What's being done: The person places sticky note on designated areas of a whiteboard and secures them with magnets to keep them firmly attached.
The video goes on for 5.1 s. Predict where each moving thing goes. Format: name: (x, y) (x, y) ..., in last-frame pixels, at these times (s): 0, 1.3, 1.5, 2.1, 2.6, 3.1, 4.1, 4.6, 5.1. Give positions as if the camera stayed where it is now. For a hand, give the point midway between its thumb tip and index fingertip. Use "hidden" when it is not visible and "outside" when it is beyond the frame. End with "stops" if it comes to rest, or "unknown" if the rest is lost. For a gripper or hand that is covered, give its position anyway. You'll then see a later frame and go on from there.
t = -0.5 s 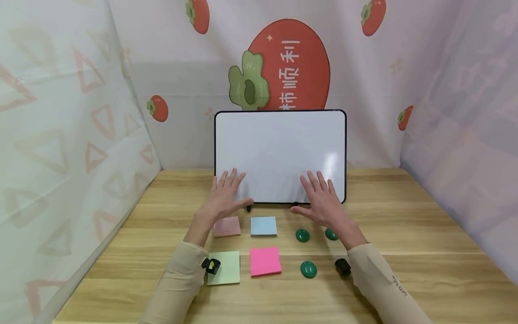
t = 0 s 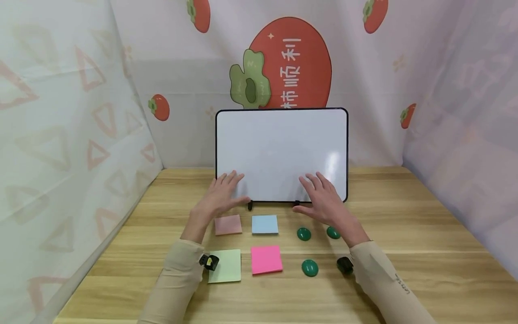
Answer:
left hand: (245, 187) (223, 209) (220, 212) (219, 218) (219, 222) stops
right hand: (298, 194) (296, 208) (297, 212) (300, 222) (301, 227) (303, 230) (305, 236) stops

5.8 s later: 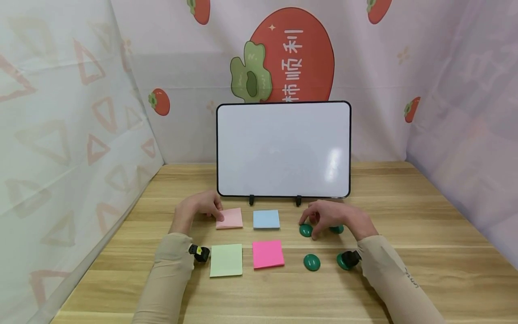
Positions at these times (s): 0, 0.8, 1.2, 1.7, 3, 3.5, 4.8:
pale pink sticky note: (229, 219) (230, 218) (235, 206) (236, 191) (237, 167) (240, 163) (240, 162)
left hand: (219, 219) (220, 217) (224, 206) (224, 191) (227, 166) (230, 161) (231, 159)
right hand: (306, 232) (306, 232) (306, 231) (305, 232) (305, 233) (304, 233) (300, 224)

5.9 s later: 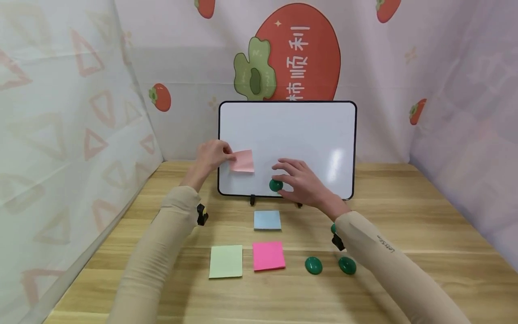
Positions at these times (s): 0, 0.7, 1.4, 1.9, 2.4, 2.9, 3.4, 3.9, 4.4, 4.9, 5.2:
round green magnet: (276, 184) (258, 167) (245, 155) (240, 153) stops
left hand: (233, 158) (232, 158) (233, 157) (233, 156) (233, 155) (234, 154) (233, 158) (234, 164) (233, 172) (235, 179) (232, 184)
right hand: (276, 187) (257, 169) (243, 157) (240, 153) (240, 152) (239, 155) (246, 156) (251, 162) (263, 169) (272, 178) (276, 186)

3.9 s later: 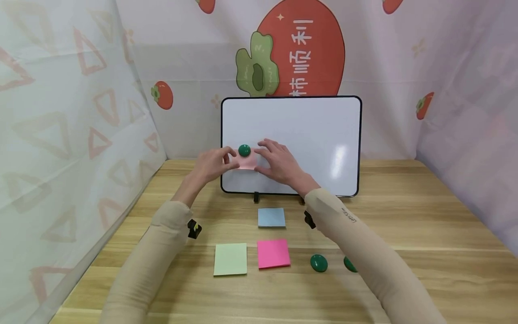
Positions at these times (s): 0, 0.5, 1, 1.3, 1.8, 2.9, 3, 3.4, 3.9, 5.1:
left hand: (237, 162) (236, 170) (238, 177) (235, 182) (228, 196) (231, 236) (231, 239) (229, 246) (229, 249) (224, 249)
right hand: (254, 160) (266, 166) (275, 175) (279, 183) (283, 197) (298, 224) (298, 225) (300, 245) (308, 259) (316, 262)

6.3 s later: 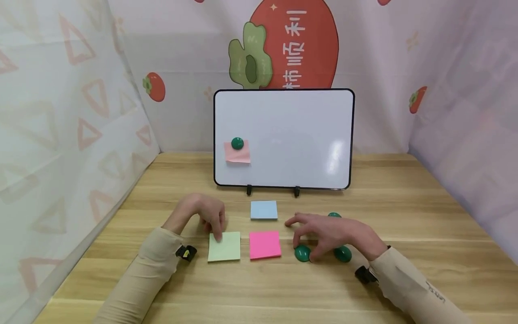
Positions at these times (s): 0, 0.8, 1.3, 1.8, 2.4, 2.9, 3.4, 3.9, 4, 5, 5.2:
light green sticky note: (224, 247) (229, 237) (237, 225) (246, 205) (253, 189) (257, 173) (265, 156) stops
round green magnet: (303, 253) (299, 249) (298, 241) (298, 228) (292, 207) (288, 191) (286, 187) (285, 176) (284, 171) (272, 147) (272, 146)
left hand: (216, 238) (221, 229) (228, 218) (239, 201) (245, 185) (250, 170) (259, 151) (261, 147) stops
right hand: (304, 257) (299, 253) (298, 245) (298, 232) (294, 212) (289, 195) (287, 190) (286, 179) (285, 174) (273, 148) (272, 147)

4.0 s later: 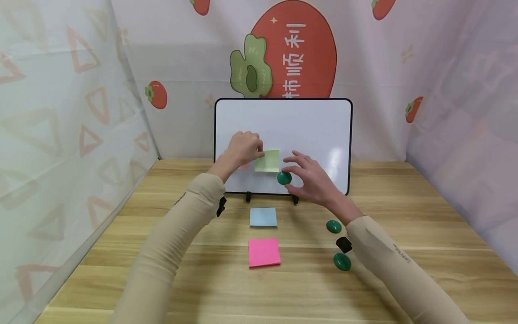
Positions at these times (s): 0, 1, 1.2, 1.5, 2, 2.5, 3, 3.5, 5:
round green magnet: (284, 177) (272, 154) (272, 153) stops
left hand: (262, 154) (261, 153) (261, 153) (261, 152) (261, 153) (261, 152) (262, 155) (261, 168) (250, 222)
right hand: (285, 181) (273, 155) (272, 154) (270, 151) (269, 151) (270, 151) (275, 156) (281, 163) (300, 201)

